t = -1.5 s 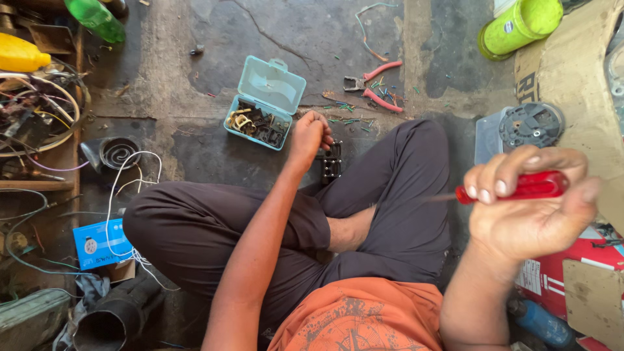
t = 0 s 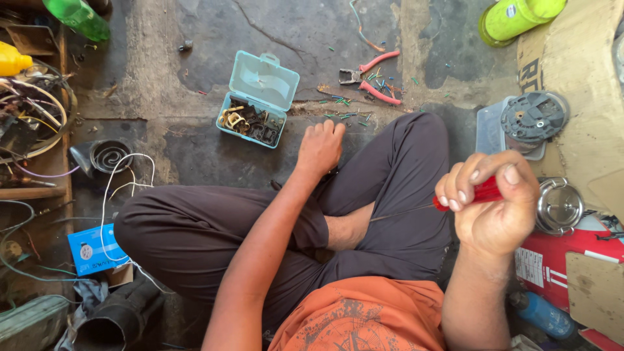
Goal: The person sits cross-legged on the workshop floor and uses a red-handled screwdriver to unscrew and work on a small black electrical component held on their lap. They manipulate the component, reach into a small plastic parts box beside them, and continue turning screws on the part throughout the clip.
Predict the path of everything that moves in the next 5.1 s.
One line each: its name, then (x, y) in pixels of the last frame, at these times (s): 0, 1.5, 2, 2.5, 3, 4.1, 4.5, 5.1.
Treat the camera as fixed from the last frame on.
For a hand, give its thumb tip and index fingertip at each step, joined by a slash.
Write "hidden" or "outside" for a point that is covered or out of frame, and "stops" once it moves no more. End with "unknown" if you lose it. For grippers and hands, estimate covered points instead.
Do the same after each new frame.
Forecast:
red-handled screwdriver: (442, 202) (461, 201) (481, 190) (441, 169) (448, 186) (454, 190) (444, 175) (409, 144)
small black electrical component: (327, 156) (327, 156) (329, 162) (327, 139) hidden (313, 135) (340, 153) (345, 148)
left hand: (339, 140)/(336, 136) (257, 99)/(257, 98) (315, 163)/(343, 140) (332, 147)/(318, 129) (328, 143)/(327, 131) (297, 112)/(286, 105) (346, 159)/(343, 141) (354, 143)/(350, 138)
right hand: (516, 171)/(479, 187) (551, 169)/(510, 186) (613, 187)/(556, 191) (560, 150)/(501, 168) (556, 163)/(513, 179) (570, 170)/(522, 189) (576, 175)/(510, 176) (477, 123)/(448, 141)

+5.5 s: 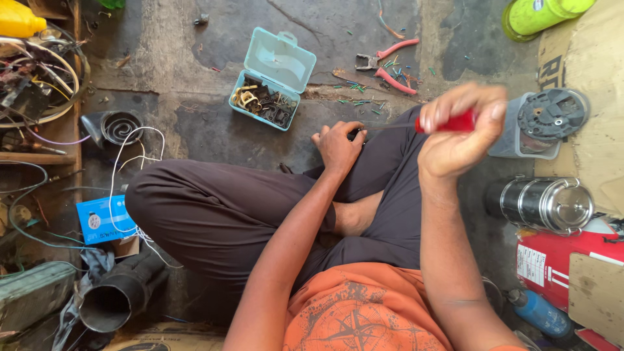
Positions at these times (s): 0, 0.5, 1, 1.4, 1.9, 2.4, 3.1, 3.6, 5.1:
red-handled screwdriver: (420, 125) (412, 114) (412, 105) (401, 101) (400, 99) (404, 98) (400, 93) (406, 110) (400, 91)
right hand: (492, 97)/(466, 106) (477, 70)/(451, 101) (458, 57)/(434, 91) (440, 52)/(414, 85) (438, 50)/(415, 73) (454, 58)/(421, 71) (438, 52)/(413, 68) (427, 90)/(432, 77) (444, 49)/(423, 55)

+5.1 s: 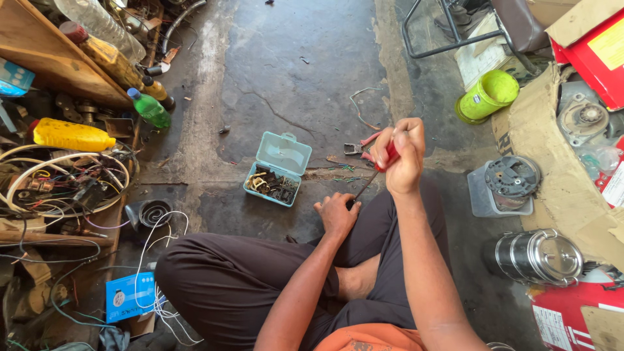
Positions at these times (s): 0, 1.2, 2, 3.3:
left hand: (359, 203)/(353, 198) (358, 204)/(352, 199) (359, 205)/(352, 199) (349, 219)/(352, 197)
right hand: (407, 133)/(393, 138) (427, 128)/(400, 146) (424, 125)/(397, 137) (430, 130)/(404, 135)

